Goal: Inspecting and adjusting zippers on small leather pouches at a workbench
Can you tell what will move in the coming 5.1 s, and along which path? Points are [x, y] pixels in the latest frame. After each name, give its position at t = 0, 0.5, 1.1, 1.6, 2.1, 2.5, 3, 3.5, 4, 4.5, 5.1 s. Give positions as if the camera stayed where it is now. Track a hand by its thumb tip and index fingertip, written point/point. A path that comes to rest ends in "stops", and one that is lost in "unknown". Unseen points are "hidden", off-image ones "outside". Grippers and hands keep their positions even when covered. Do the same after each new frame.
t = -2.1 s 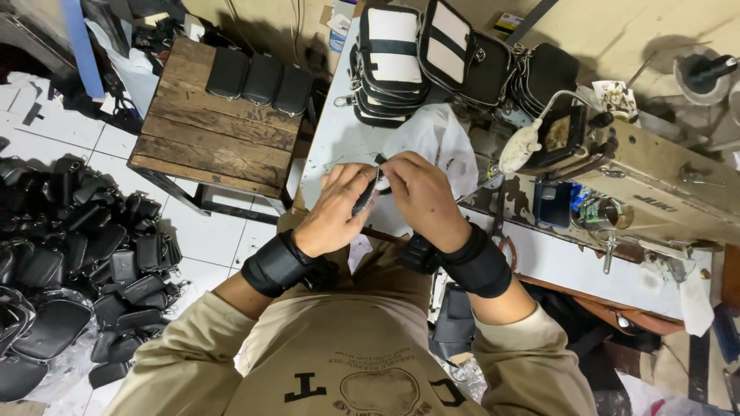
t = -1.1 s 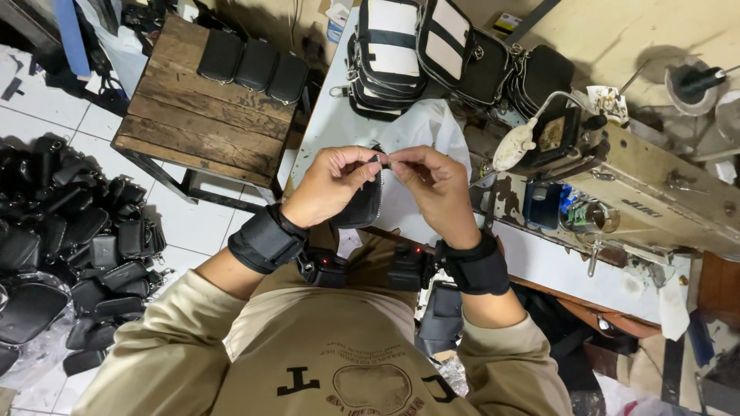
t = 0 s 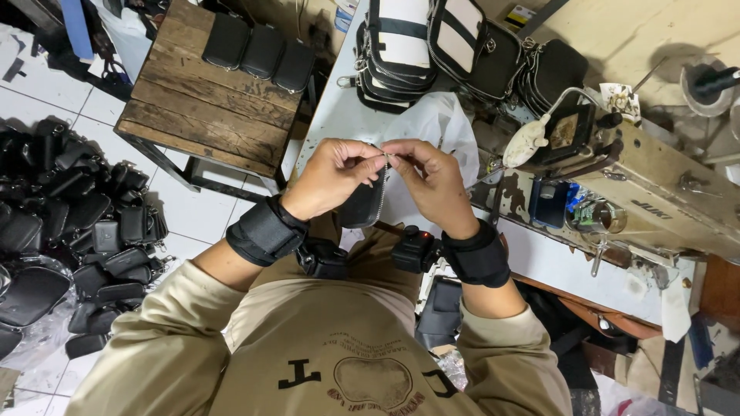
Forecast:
metal zipper slider with pull: [386, 154] [381, 166] hidden hidden [382, 166] [378, 167] [378, 166] [377, 165] [375, 166] [375, 175] [376, 185]
left hand: [384, 162]/[389, 159] [375, 157]/[380, 161] [376, 157]/[380, 163] [378, 159]/[382, 164] [377, 157]/[381, 163] [380, 151]/[380, 162] [384, 161]/[382, 170] [361, 140]/[375, 163] [364, 142]/[373, 164] [387, 162]/[382, 172] [365, 143]/[365, 157]
right hand: [389, 157]/[383, 144] [390, 165]/[388, 154] [401, 167]/[394, 162] [397, 165]/[392, 160] [378, 173]/[390, 167] [381, 173]/[386, 175] [383, 170]/[386, 174] [380, 171]/[385, 174] [375, 174]/[382, 177] [381, 174]/[385, 178] [448, 199]/[447, 200]

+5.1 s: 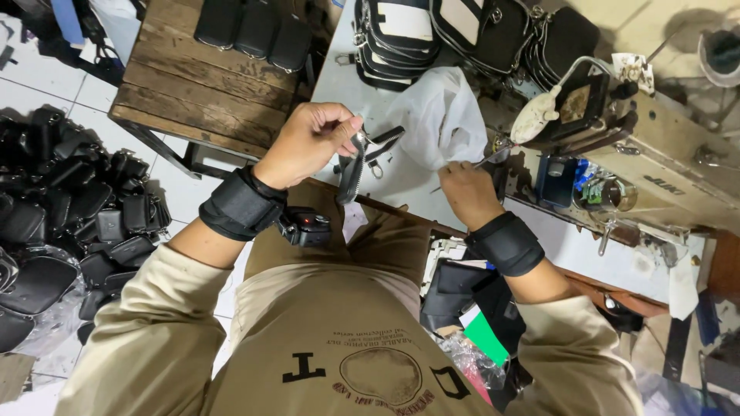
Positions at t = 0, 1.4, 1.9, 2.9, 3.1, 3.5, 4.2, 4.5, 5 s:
small black leather zip pouch: [350, 171] [348, 176] [366, 161] [359, 117] [357, 116] [367, 129] [370, 128] [371, 123] [365, 108]
red-handled screwdriver: [491, 157] [499, 162] [489, 173] [472, 187] [468, 191] [479, 176] [511, 209] [508, 209] [512, 201]
metal zipper slider with pull: [372, 164] hidden hidden [366, 172] [372, 171] [382, 166] [386, 162] [387, 155] [388, 141]
left hand: [359, 119]/[360, 134] [367, 123]/[364, 135] [373, 135]/[368, 141] [365, 117]/[350, 119] [380, 113]/[365, 118] [383, 132]/[370, 134] [389, 125]/[374, 130] [393, 127]/[374, 127] [389, 115]/[368, 112]
right hand: [448, 178]/[447, 179] [363, 166]/[392, 175] [368, 159]/[392, 170] [378, 186]/[382, 175] [364, 191]/[376, 168] [396, 157]/[391, 152] [396, 165]/[402, 169] [378, 171]/[392, 171] [372, 163]/[393, 168]

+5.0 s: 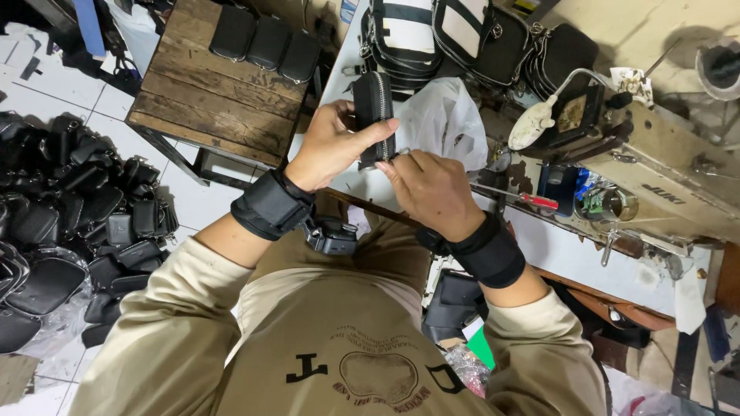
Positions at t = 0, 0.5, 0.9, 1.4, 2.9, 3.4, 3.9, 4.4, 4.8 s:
small black leather zip pouch: [373, 116] [367, 100] [362, 95] [362, 117] [358, 128] [367, 158] [351, 175] [355, 185] [353, 173]
red-handled screwdriver: [515, 196] [506, 199] [505, 204] hidden [471, 193] stops
metal zipper slider with pull: [395, 146] [397, 133] [392, 135] [385, 156] [396, 179] [396, 162] [386, 160] [377, 158] [370, 157]
left hand: [396, 122]/[376, 120] [391, 87]/[381, 97] [384, 100]/[372, 91] [380, 136]/[369, 108] [365, 141]/[379, 116] [372, 203]/[377, 145] [359, 154]/[356, 141] [368, 154]/[371, 154] [347, 144]/[351, 148]
right hand: [380, 167]/[399, 173] [377, 176]/[389, 183] [397, 176]/[394, 177] [417, 170]/[410, 164] [371, 188]/[382, 157] [397, 154]/[396, 145] [355, 173]/[362, 157] [371, 147]/[369, 144] [395, 137]/[385, 143]

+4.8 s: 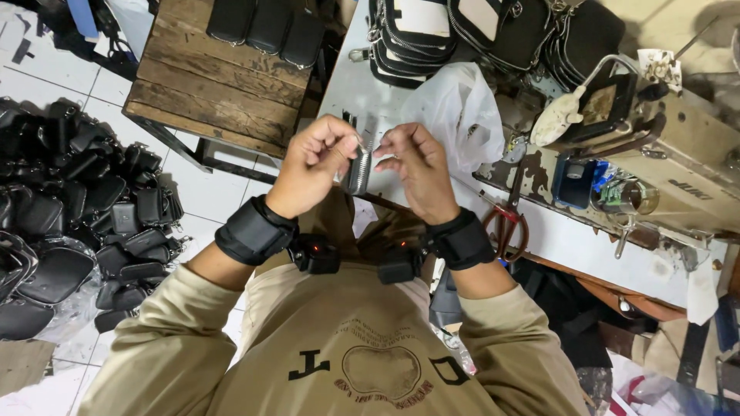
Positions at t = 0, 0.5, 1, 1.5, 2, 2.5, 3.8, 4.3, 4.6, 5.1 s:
small black leather zip pouch: [358, 169] [356, 169] [358, 170] [359, 174] [358, 174] [358, 173] [365, 173] [368, 160] stops
metal zipper slider with pull: [377, 150] [387, 151] [398, 151] [372, 143] [370, 139] [371, 140] [366, 156] [363, 148] stops
left hand: [352, 138]/[357, 142] [359, 142]/[361, 140] [365, 148]/[368, 138] [372, 150]/[376, 140] [373, 154]/[376, 141] [365, 147]/[370, 143] [365, 156]/[365, 162] [359, 137]/[362, 149] [364, 135]/[364, 146] [365, 133]/[366, 143]
right hand: [403, 129]/[394, 135] [407, 167]/[395, 154] [398, 144]/[398, 130] [373, 136]/[375, 130] [373, 139]/[369, 127] [384, 138]/[378, 121] [370, 162]/[373, 158] [362, 161]/[374, 149] [359, 157]/[371, 144] [364, 152]/[370, 140]

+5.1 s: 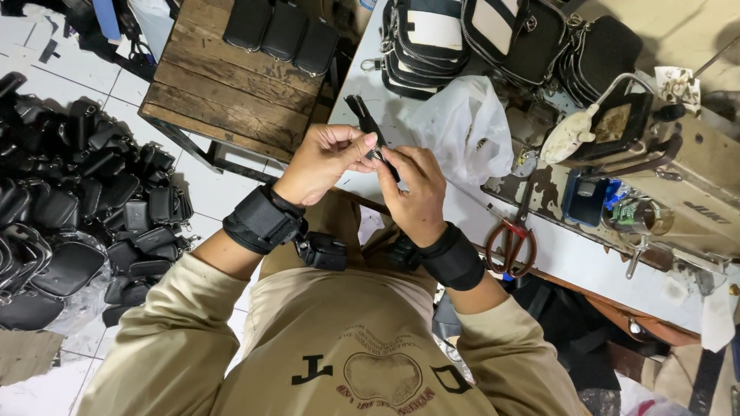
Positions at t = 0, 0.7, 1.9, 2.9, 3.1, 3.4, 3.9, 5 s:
small black leather zip pouch: [383, 165] [382, 175] [384, 175] [372, 172] [371, 175] [371, 176] [371, 191] [362, 181]
red-handled screwdriver: [488, 207] [488, 207] [488, 207] [520, 208] [525, 208] [514, 189] [516, 169] [500, 179]
metal zipper slider with pull: [377, 154] hidden [381, 159] [379, 138] [382, 143] [383, 149] [376, 171] hidden
left hand: [378, 139]/[378, 149] [386, 147]/[384, 155] [381, 151]/[381, 163] [377, 136]/[378, 148] [379, 139]/[380, 149] [378, 142]/[380, 150] [390, 151]/[386, 160] [383, 136]/[369, 152]
right hand: [376, 159]/[383, 147] [381, 159]/[385, 152] [381, 165]/[388, 156] [450, 181]/[446, 176] [439, 161]/[428, 153] [430, 160]/[414, 155] [397, 172]/[413, 169] [372, 186]/[406, 195]

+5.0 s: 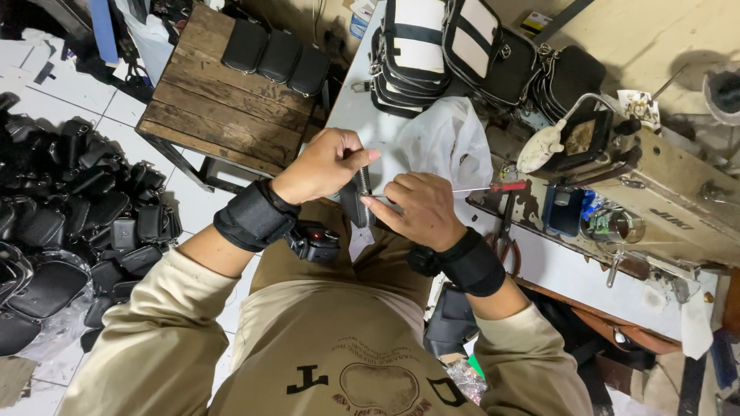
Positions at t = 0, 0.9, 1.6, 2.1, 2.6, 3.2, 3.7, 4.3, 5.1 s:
small black leather zip pouch: [356, 194] [368, 171] [378, 188] [365, 172] [375, 172] [367, 171] [374, 178] [376, 194] [374, 195]
red-handled screwdriver: [486, 190] [484, 200] [492, 201] [488, 198] [490, 195] [493, 201] [499, 218] [488, 215] [488, 215]
left hand: [375, 152]/[362, 167] [380, 212]/[378, 156] [387, 226]/[393, 174] [376, 141]/[364, 156] [387, 203]/[385, 166] [383, 211]/[381, 163] [382, 216]/[379, 165] [383, 220]/[388, 173] [384, 220]/[389, 173]
right hand: [366, 198]/[398, 207] [376, 193]/[405, 202] [391, 183]/[415, 199] [378, 193]/[406, 204] [383, 184]/[410, 198] [397, 186]/[420, 200] [423, 181]/[424, 182] [389, 181]/[393, 168] [385, 188]/[388, 181]

